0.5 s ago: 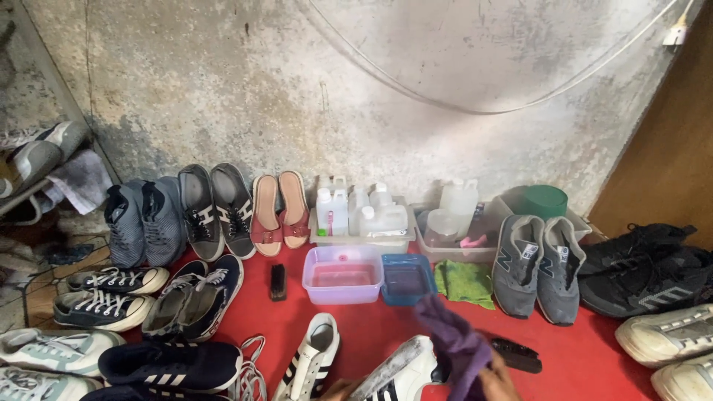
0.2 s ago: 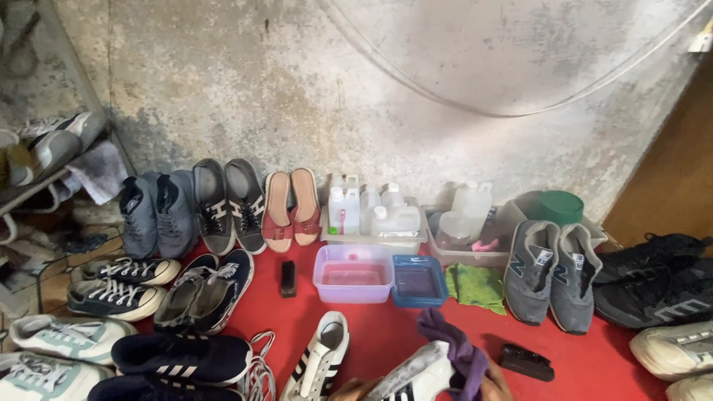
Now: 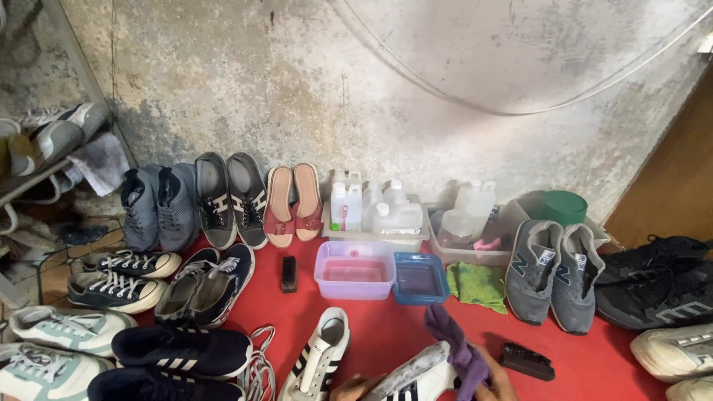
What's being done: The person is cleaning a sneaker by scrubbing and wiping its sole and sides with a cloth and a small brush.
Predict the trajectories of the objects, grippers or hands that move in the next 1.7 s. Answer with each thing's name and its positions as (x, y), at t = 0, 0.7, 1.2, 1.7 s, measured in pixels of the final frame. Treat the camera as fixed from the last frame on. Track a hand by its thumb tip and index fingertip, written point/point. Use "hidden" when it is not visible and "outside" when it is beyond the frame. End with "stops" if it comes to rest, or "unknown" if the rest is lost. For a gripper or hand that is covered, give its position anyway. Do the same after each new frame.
white sneaker with black stripes: (416, 378) (408, 397) (417, 396) (389, 400)
purple cloth: (460, 350) (432, 369) (460, 376) (415, 387)
left hand: (375, 393)/(389, 377) outside/(401, 375) stops
right hand: (463, 368)/(454, 337) (439, 392)/(430, 356) (473, 392)/(451, 357) (413, 398)/(403, 370)

